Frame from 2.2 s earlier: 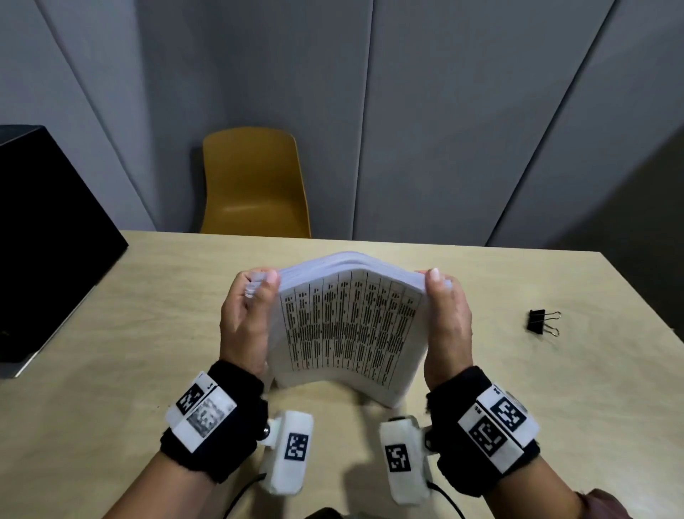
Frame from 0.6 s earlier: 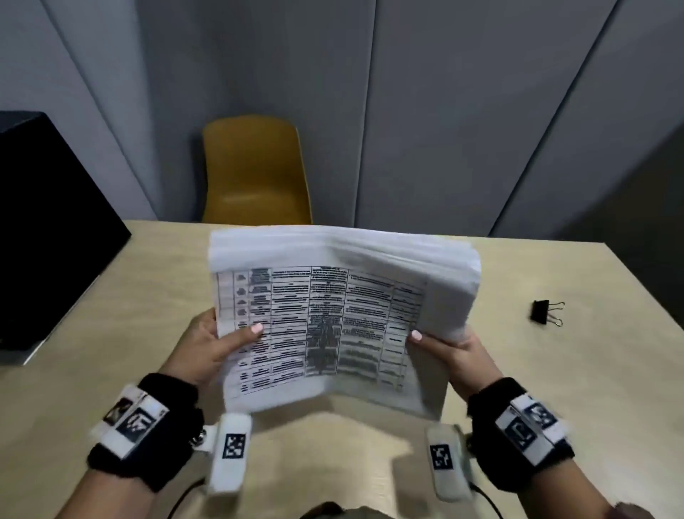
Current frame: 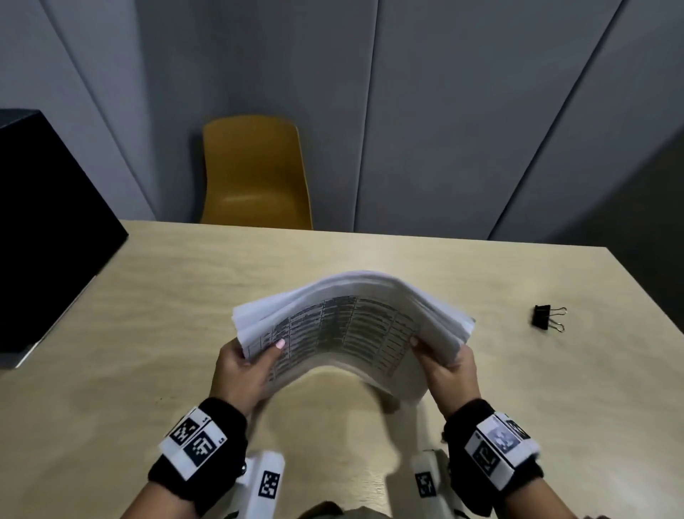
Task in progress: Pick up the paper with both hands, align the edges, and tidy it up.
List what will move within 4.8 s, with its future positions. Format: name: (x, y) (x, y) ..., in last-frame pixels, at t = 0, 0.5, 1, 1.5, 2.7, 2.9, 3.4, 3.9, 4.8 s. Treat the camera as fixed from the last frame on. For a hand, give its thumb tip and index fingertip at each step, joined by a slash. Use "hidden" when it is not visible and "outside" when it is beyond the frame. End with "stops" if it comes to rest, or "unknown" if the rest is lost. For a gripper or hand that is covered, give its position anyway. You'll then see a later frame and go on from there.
stack of printed papers: (347, 326) (352, 325) (354, 326) (354, 326) (355, 326) (355, 325) (356, 321) (355, 315) (352, 330)
left hand: (282, 346)/(283, 333) (292, 338)/(291, 321) (252, 278)/(270, 288) (271, 292)/(270, 290) (275, 279)/(269, 307) (275, 275)/(271, 305) (272, 264)/(275, 295) (279, 316)/(280, 293) (274, 321)/(236, 274)
right hand: (409, 343)/(405, 333) (414, 341)/(423, 323) (462, 300)/(457, 286) (449, 308)/(458, 292) (443, 285)/(446, 291) (440, 283)/(448, 289) (444, 278)/(441, 298) (421, 324)/(423, 311) (426, 327)/(483, 278)

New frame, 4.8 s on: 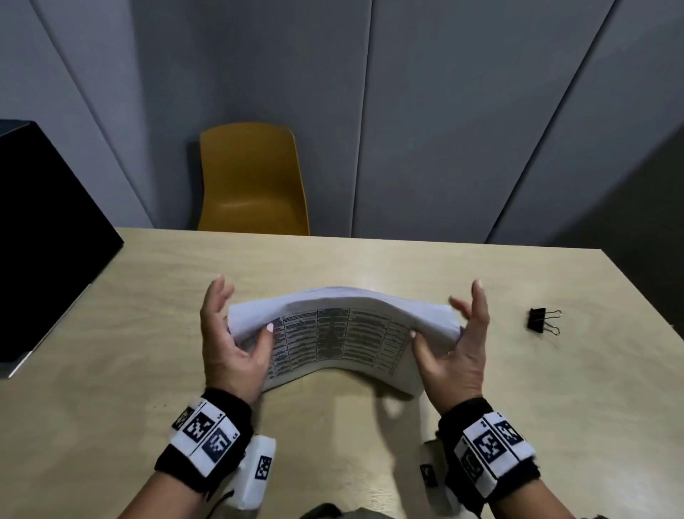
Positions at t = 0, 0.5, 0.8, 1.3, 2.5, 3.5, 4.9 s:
stack of printed papers: (342, 335) (338, 329) (337, 329) (345, 331) (352, 329) (356, 336) (356, 345)
left hand: (264, 327)/(225, 281) (264, 326)/(271, 283) (271, 337)/(242, 288) (289, 347)/(286, 340) (289, 348)/(296, 318) (279, 282)/(281, 248) (314, 309)/(314, 290)
right hand: (417, 331)/(471, 281) (411, 342)/(394, 293) (421, 328)/(440, 281) (404, 350)/(405, 343) (392, 332)/(399, 330) (435, 282)/(436, 252) (425, 300)/(454, 242)

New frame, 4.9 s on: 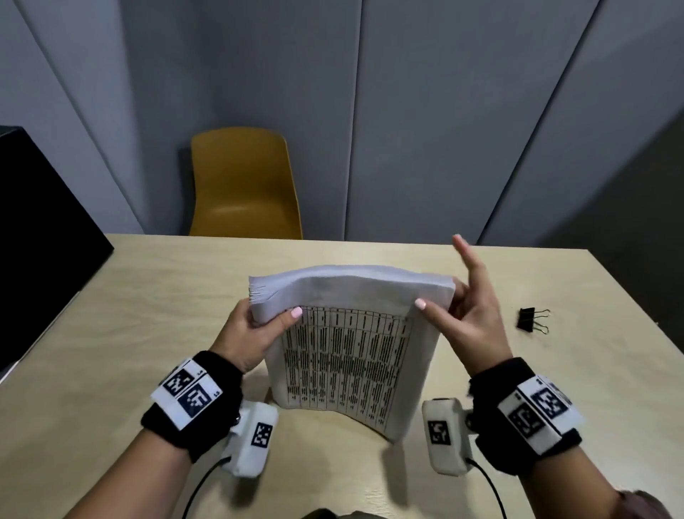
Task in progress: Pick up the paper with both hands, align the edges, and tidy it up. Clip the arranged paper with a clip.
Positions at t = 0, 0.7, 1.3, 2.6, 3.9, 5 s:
stack of printed papers: (348, 348) (346, 324) (344, 324) (344, 342) (349, 332) (349, 410)
left hand: (307, 313)/(306, 294) (274, 294)/(271, 250) (265, 290)/(282, 256) (310, 349)/(298, 302) (311, 332)/(300, 317) (318, 380)/(309, 373)
right hand: (416, 301)/(443, 244) (418, 303)/(417, 254) (422, 305)/(404, 262) (421, 284)/(433, 247) (383, 351)/(383, 333) (518, 333)/(519, 335)

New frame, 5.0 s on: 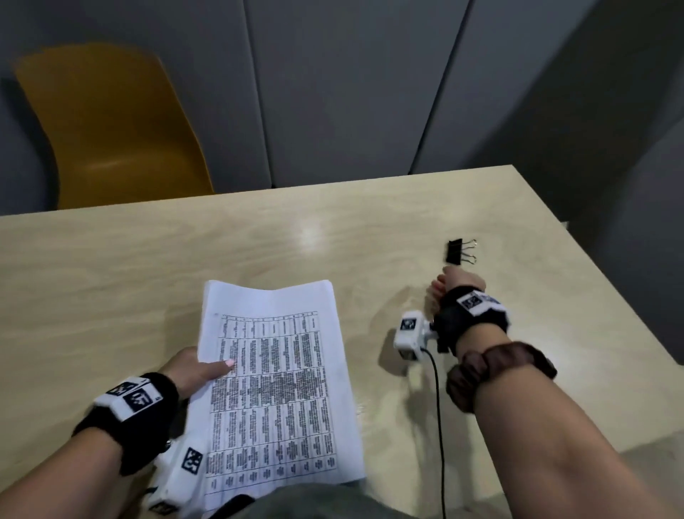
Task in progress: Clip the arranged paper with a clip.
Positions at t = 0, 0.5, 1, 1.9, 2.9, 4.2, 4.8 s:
stack of printed papers: (276, 387) (274, 388) (276, 391) (272, 400) (276, 408) (276, 406) (268, 394)
black binder clip: (457, 251) (457, 249) (345, 331) (280, 400) (199, 328) (181, 342) (115, 329)
left hand: (232, 367)/(224, 358) (230, 369)/(227, 358) (234, 373)/(225, 364) (231, 387)/(215, 379) (229, 387)/(227, 389) (237, 384)/(239, 374) (229, 383)/(218, 371)
right hand: (444, 271)/(444, 275) (489, 246)/(488, 251) (355, 316)/(357, 320) (292, 381)/(300, 358) (246, 299)/(229, 288) (242, 335)/(248, 308) (301, 306)/(329, 277)

